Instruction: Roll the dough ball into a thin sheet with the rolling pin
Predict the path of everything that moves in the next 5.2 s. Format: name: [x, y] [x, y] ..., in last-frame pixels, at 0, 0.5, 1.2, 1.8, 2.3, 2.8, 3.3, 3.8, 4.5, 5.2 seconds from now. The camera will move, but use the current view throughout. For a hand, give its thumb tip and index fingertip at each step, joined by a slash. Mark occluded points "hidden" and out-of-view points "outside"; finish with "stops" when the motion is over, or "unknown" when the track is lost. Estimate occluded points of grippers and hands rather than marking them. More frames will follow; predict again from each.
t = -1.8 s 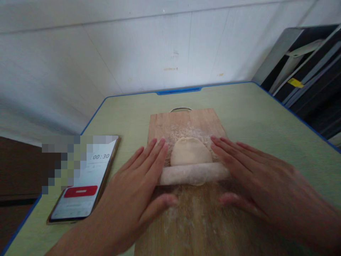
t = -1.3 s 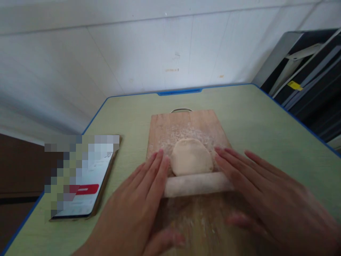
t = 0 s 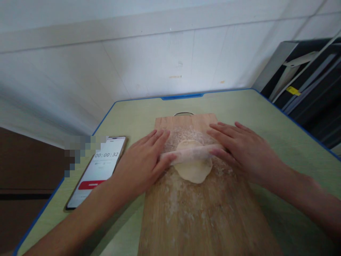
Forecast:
floured wooden rolling pin: [192, 154] [188, 160] [188, 152] [192, 147] [195, 154] [191, 152] [192, 158] [192, 159] [191, 161] [190, 156]
left hand: [176, 154]/[169, 135] [167, 175]/[159, 143] [169, 161]/[162, 137] [173, 146]/[168, 133] [179, 158]/[171, 137] [166, 140]/[169, 129] [165, 146]/[171, 134] [165, 148]/[171, 134] [165, 145]/[171, 133] [167, 136]/[170, 125]
right hand: [210, 149]/[207, 134] [222, 187]/[217, 151] [211, 168]/[211, 143] [217, 157]/[214, 135] [217, 169]/[214, 140] [211, 157]/[204, 130] [212, 164]/[209, 135] [210, 162]/[205, 136] [212, 163]/[202, 139] [210, 156]/[201, 134]

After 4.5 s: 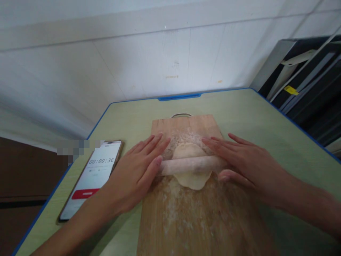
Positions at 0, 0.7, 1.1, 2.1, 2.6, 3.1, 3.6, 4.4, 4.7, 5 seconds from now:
floured wooden rolling pin: [190, 165] [188, 159] [190, 165] [187, 155] [188, 159] [189, 162] [185, 153] [188, 155] [186, 153] [186, 153]
left hand: [162, 149]/[169, 135] [163, 140]/[167, 127] [164, 145]/[168, 130] [168, 143]/[164, 124] [170, 147]/[166, 128] [171, 148]/[166, 129] [167, 139]/[164, 126] [169, 144]/[165, 127] [165, 138]/[162, 125] [165, 138]/[165, 126]
right hand: [211, 168]/[200, 141] [209, 161]/[199, 136] [208, 164]/[199, 139] [204, 154]/[200, 136] [205, 156]/[199, 138] [203, 157]/[196, 135] [200, 151]/[195, 132] [200, 156]/[200, 130] [202, 158]/[200, 130] [209, 160]/[199, 131]

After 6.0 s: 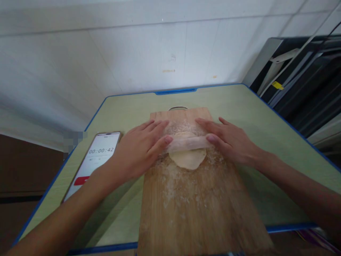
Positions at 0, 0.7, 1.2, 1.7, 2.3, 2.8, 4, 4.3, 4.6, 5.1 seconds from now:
floured wooden rolling pin: [189, 144] [182, 141] [185, 146] [183, 140] [181, 142] [186, 149] [185, 139] [184, 138] [185, 138] [188, 144]
left hand: [173, 137]/[167, 124] [163, 125]/[162, 119] [164, 130]/[160, 119] [166, 128]/[165, 120] [165, 132]/[162, 120] [172, 137]/[165, 122] [173, 131]/[166, 118] stops
right hand: [204, 138]/[194, 123] [203, 142]/[196, 123] [199, 143]/[193, 123] [199, 134]/[199, 116] [198, 142]/[195, 122] [201, 145]/[195, 125] [200, 135]/[198, 119] [200, 135]/[198, 119] [201, 136]/[198, 121] [201, 141]/[198, 122]

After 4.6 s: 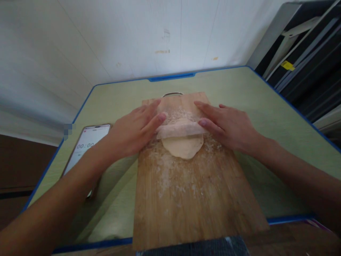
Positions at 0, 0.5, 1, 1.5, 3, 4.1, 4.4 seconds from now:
floured wooden rolling pin: [182, 129] [186, 136] [182, 133] [180, 129] [179, 129] [180, 130] [182, 131]
left hand: [166, 122]/[160, 108] [165, 121]/[162, 109] [160, 118]/[158, 109] [157, 117]/[160, 107] [159, 120]/[156, 105] [160, 122]/[158, 107] [162, 122]/[159, 110]

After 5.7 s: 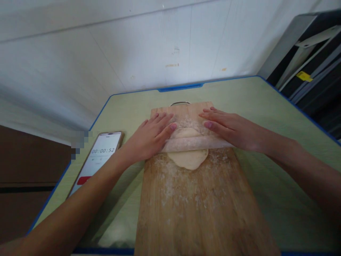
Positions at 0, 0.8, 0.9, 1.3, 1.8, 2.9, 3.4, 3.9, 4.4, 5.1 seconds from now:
floured wooden rolling pin: [195, 143] [193, 147] [193, 144] [192, 144] [186, 144] [187, 143] [187, 146] [186, 141] stops
left hand: [176, 123]/[173, 116] [177, 129]/[177, 121] [177, 123]/[176, 118] [173, 125]/[170, 114] [158, 138]/[155, 147] [159, 135]/[154, 148] [159, 133]/[154, 145] [160, 135]/[152, 149] [159, 134]/[153, 145] [159, 134]/[155, 145]
right hand: [204, 123]/[196, 120] [206, 132]/[195, 124] [204, 130]/[192, 123] [208, 133]/[197, 122] [208, 140]/[215, 140] [210, 132]/[218, 144] [210, 131]/[221, 143] [211, 133]/[222, 147] [210, 130]/[220, 144] [214, 126]/[222, 137]

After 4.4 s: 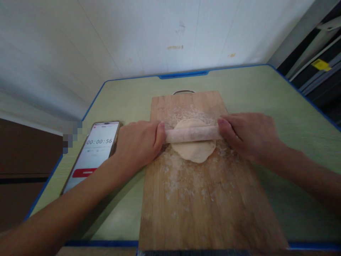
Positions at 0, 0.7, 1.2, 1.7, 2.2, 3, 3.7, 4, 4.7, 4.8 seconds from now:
smartphone showing a timer: [93, 158] [93, 158] [93, 158] [93, 158] [101, 143] [101, 135] stops
left hand: [161, 124]/[154, 137] [161, 124]/[157, 136] [161, 125]/[159, 135] [114, 158]/[93, 131] [115, 141]/[95, 115] [164, 123]/[157, 139] [162, 123]/[155, 139] stops
right hand: [218, 121]/[226, 136] [223, 116]/[230, 129] [223, 120]/[233, 131] [223, 122]/[231, 133] [222, 122]/[231, 133] [220, 122]/[231, 135] [221, 121]/[231, 132] stops

